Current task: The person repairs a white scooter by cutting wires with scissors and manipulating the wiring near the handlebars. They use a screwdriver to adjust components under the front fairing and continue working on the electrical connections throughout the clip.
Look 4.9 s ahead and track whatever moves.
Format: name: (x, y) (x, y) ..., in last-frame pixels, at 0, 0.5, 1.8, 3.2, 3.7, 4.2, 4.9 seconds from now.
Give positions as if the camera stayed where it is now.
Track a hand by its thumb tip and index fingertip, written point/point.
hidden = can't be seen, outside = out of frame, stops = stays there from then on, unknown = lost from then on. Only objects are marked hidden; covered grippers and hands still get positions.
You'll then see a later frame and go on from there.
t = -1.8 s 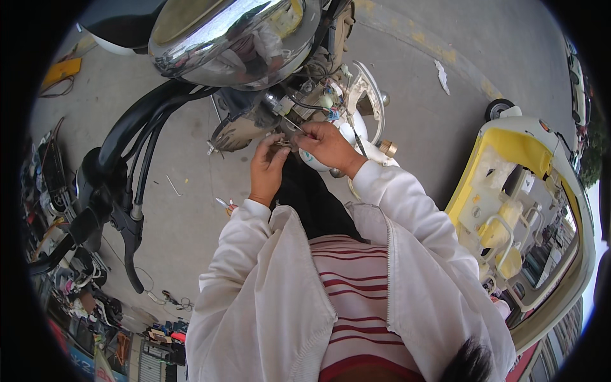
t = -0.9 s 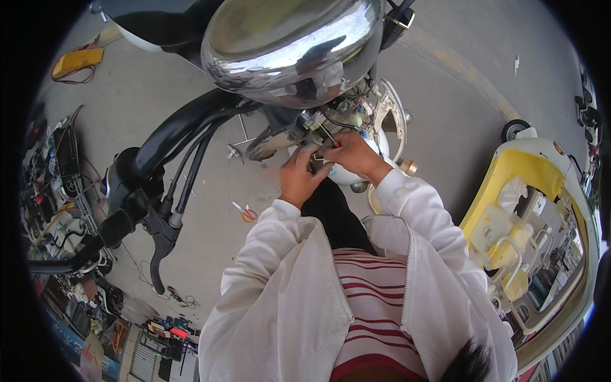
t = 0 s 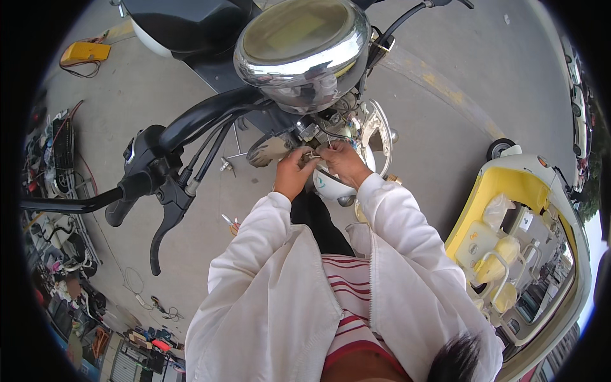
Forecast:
round wired ignition switch connector: (310, 156) (314, 153) (313, 150) (316, 141) (321, 140) (324, 141) hidden
left hand: (317, 161)/(312, 150) (313, 161)/(312, 152) (314, 147)/(305, 141) (334, 135)/(319, 143) (327, 139)/(317, 138) (328, 133)/(316, 137) (329, 134)/(319, 137)
right hand: (319, 150)/(322, 156) (319, 149)/(325, 152) (325, 163)/(332, 158) (315, 143)/(321, 134) (327, 138)/(322, 133) (329, 139)/(328, 136) (324, 142)/(330, 135)

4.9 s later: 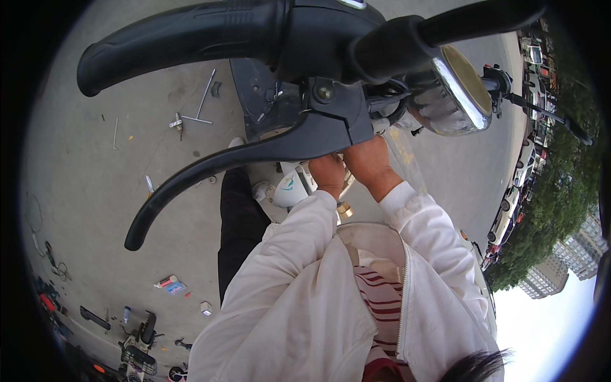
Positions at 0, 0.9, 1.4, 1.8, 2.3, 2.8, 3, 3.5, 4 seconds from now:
left hand: (336, 143)/(323, 140) (327, 142)/(321, 139) (323, 143)/(319, 140) (324, 141)/(318, 140) (322, 143)/(318, 139) (322, 144)/(317, 139) (322, 144)/(318, 140) (321, 145)/(318, 141) (316, 144)/(313, 136)
right hand: (340, 148)/(347, 145) (342, 152)/(342, 143) (336, 153)/(336, 144) stops

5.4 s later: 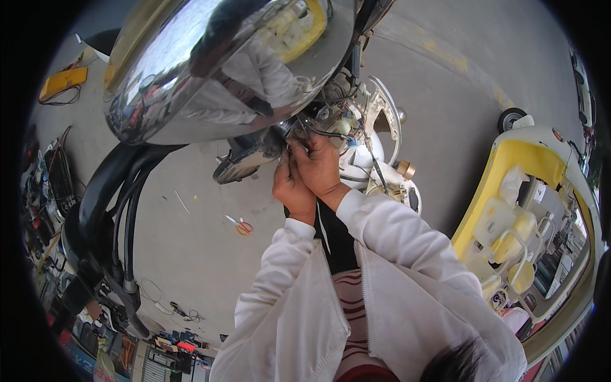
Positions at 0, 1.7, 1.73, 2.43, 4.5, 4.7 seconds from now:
small red-handled screwdriver: (306, 134) (305, 114) (305, 114) (308, 93) hidden hidden
round wired ignition switch connector: hidden (297, 133) (297, 133) (299, 114) hidden hidden
left hand: (296, 158)/(285, 146) (296, 129)/(288, 126) (297, 129)/(289, 126) (313, 237)/(310, 232) (330, 217)/(333, 214) (322, 227)/(323, 226)
right hand: (291, 141)/(297, 136) (300, 128)/(299, 117) (299, 128)/(298, 118) (296, 106)/(295, 96) unknown

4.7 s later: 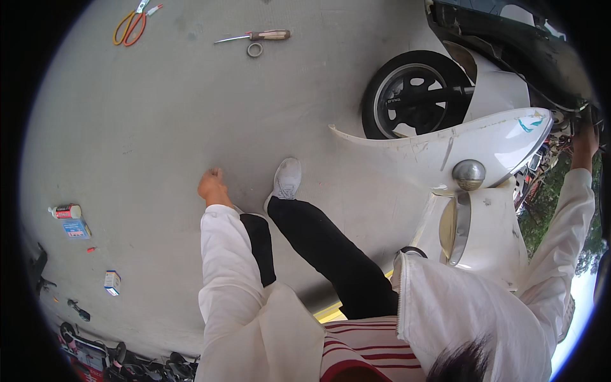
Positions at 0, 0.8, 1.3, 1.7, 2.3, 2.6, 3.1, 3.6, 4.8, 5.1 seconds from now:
small red-handled screwdriver: hidden (578, 112) (584, 115) (587, 115) (587, 113) (586, 114) (588, 116) (591, 114) (590, 107) (590, 106)
round wired ignition switch connector: hidden (572, 102) (583, 110) (583, 109) (584, 108) (584, 108) (585, 108) hidden hidden hidden
left hand: (211, 167)/(210, 168) (593, 124)/(586, 116) (585, 113)/(583, 107) (583, 108)/(579, 102) (581, 108)/(578, 99) (586, 113)/(581, 100) (585, 113)/(578, 96) unknown
right hand: (577, 105)/(582, 103) (575, 102)/(575, 100) (583, 115)/(581, 114) (586, 113)/(584, 113) (587, 114)/(585, 114) (586, 113)/(584, 114) (588, 114)/(587, 114) (591, 115)/(590, 109) (591, 109)/(586, 109) (591, 110)/(587, 108)

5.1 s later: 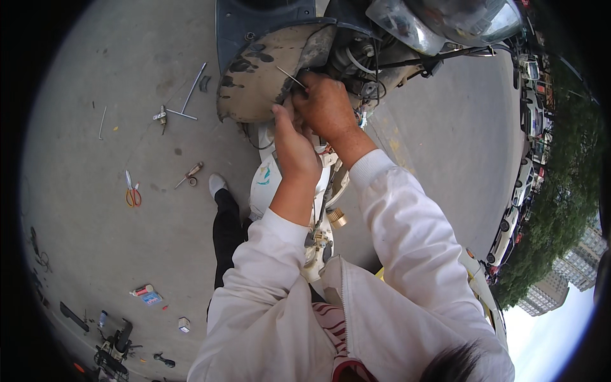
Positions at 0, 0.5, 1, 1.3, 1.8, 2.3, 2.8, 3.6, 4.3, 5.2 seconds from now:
left hand: (273, 106)/(298, 90) (269, 109)/(295, 92) (274, 118)/(296, 98) (272, 118)/(294, 98) (272, 119)/(293, 100) (280, 117)/(296, 98) (277, 113)/(295, 96) (278, 106)/(298, 89) (296, 106)/(299, 97) (279, 101)/(302, 98)

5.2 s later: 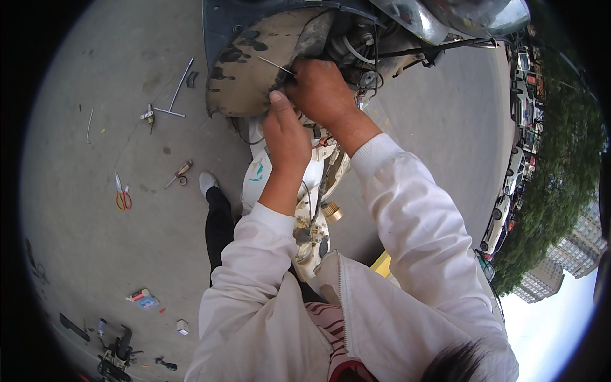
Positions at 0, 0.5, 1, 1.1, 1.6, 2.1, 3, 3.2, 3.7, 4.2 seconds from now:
small red-handled screwdriver: (289, 73) (289, 71) (289, 71) (290, 71) (330, 102) (273, 85) (252, 74) (256, 74) (256, 77) (262, 80)
left hand: (272, 93)/(296, 89) (271, 91)/(295, 86) (265, 88)/(289, 82) (265, 88)/(289, 82) (270, 91)/(286, 84) (263, 96)/(281, 92) (243, 86)/(273, 87) (251, 92)/(281, 88) (245, 105)/(270, 97) (238, 112)/(265, 103)
right hand: (290, 84)/(298, 80) (292, 83)/(300, 80) (293, 83)/(299, 81) (294, 82)/(299, 80) (318, 107)/(319, 107) (283, 103)/(289, 97) (268, 90)/(268, 86) (273, 93)/(272, 88) (270, 93)/(271, 86) (273, 92)/(275, 83)

